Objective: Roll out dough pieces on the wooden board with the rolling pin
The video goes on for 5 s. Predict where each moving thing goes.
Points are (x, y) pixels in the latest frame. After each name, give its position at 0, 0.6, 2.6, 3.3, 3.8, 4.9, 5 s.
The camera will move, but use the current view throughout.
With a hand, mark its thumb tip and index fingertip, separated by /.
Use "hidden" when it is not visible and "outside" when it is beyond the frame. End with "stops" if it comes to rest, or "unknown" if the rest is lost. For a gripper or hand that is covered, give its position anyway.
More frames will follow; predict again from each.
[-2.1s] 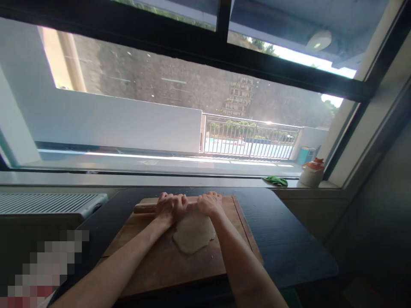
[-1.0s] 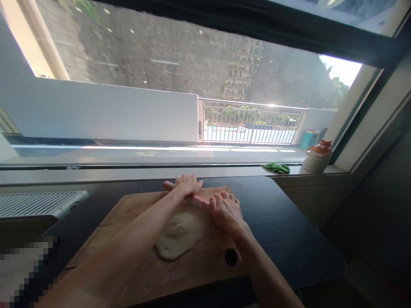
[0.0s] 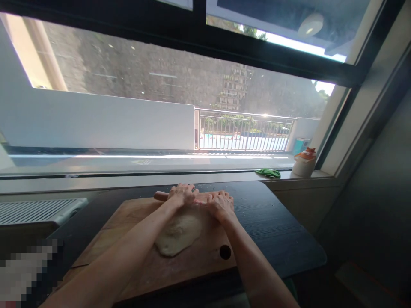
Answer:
wooden rolling pin: (193, 201) (192, 204) (191, 212) (194, 205) (193, 212) (192, 208) (193, 205)
left hand: (197, 190)/(194, 190) (193, 200)/(190, 195) (191, 227)/(192, 214) unknown
right hand: (211, 195)/(213, 199) (210, 199)/(213, 202) (204, 227)/(205, 214) (207, 211)/(205, 205) (204, 224)/(204, 217) (207, 218)/(208, 211) (208, 211)/(210, 209)

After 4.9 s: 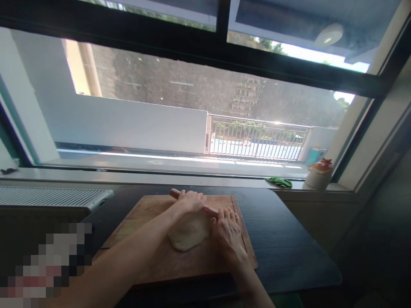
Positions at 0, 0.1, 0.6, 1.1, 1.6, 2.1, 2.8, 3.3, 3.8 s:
right hand: (217, 219)/(217, 213) (218, 212)/(220, 211) (220, 200)/(222, 204) (221, 196)/(223, 201) (220, 200)/(223, 200) (210, 196)/(211, 198) (208, 193)/(209, 194) (211, 191)/(214, 192) (213, 197)/(215, 200)

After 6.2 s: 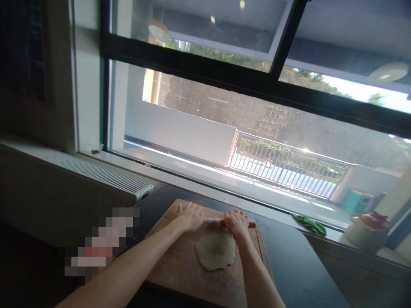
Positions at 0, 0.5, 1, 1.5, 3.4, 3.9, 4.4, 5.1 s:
wooden rolling pin: (216, 222) (216, 221) (216, 219) (222, 223) (222, 222) stops
right hand: (229, 213)/(229, 217) (227, 211)/(227, 215) (225, 209)/(225, 214) (230, 216)/(229, 221) (237, 220)/(237, 222) (238, 213)/(239, 215) stops

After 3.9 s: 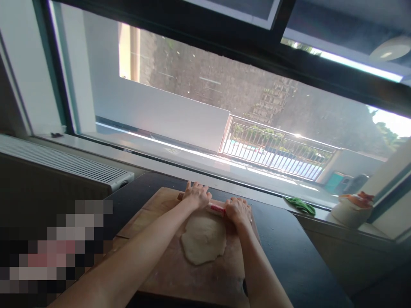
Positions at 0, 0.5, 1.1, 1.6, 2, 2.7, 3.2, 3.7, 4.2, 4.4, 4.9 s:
wooden rolling pin: (214, 207) (214, 208) (214, 208) (214, 207) (210, 217) (227, 220) (221, 225) (229, 226) (223, 230) (226, 228) (232, 228)
left hand: (210, 193)/(208, 192) (210, 195)/(208, 192) (210, 195)/(206, 195) (211, 194)/(208, 193) (208, 206)/(208, 211) (235, 204)/(234, 201) (225, 209)/(225, 200) (236, 204)/(232, 198) (224, 213)/(224, 210) (231, 212)/(228, 210) (243, 212)/(238, 210)
right hand: (230, 201)/(230, 203) (229, 203)/(231, 205) (228, 203)/(230, 205) (229, 202)/(230, 205) (225, 233)/(225, 221) (237, 240)/(236, 228) (237, 252)/(233, 235) (246, 248)/(241, 241) (237, 257)/(234, 243) (241, 256)/(239, 242) (248, 258)/(244, 245)

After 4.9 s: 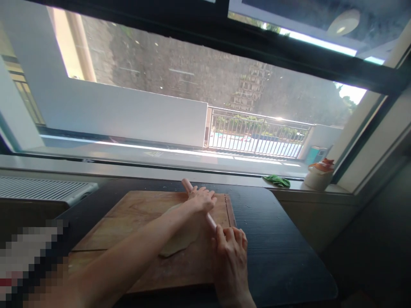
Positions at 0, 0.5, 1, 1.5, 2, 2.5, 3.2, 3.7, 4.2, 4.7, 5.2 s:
wooden rolling pin: (206, 215) (196, 218) (207, 216) (200, 216) (199, 203) (196, 207) (189, 207) (175, 200) (166, 204) (167, 203) (171, 201)
left hand: (217, 197)/(214, 197) (203, 204)/(202, 203) (220, 198)/(217, 194) (201, 198)/(203, 194) (199, 190)/(199, 187) (195, 193)/(196, 188) (188, 192)/(190, 190) (166, 190)/(162, 196) (158, 198)/(156, 200) (159, 196)/(157, 200) (164, 195)/(161, 198)
right hand: (219, 238)/(215, 227) (212, 243)/(207, 230) (221, 236)/(217, 238) (217, 232)/(214, 228) (220, 215)/(217, 213) (214, 222)/(213, 221) (210, 218)/(209, 217) (198, 203)/(198, 204) (194, 202)/(194, 206) (195, 201)/(196, 206) (198, 199)/(200, 204)

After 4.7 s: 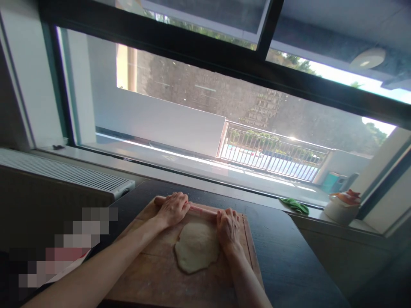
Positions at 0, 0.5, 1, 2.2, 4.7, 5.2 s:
wooden rolling pin: (196, 210) (198, 208) (203, 207) (200, 222) (182, 221) (182, 223)
left hand: (190, 202)/(187, 205) (193, 202)/(190, 203) (198, 198)/(194, 200) unknown
right hand: (221, 212)/(220, 217) (224, 210)/(224, 215) (227, 206)/(226, 210) (226, 232)/(223, 232) (217, 208)/(217, 210) (218, 218)/(217, 221)

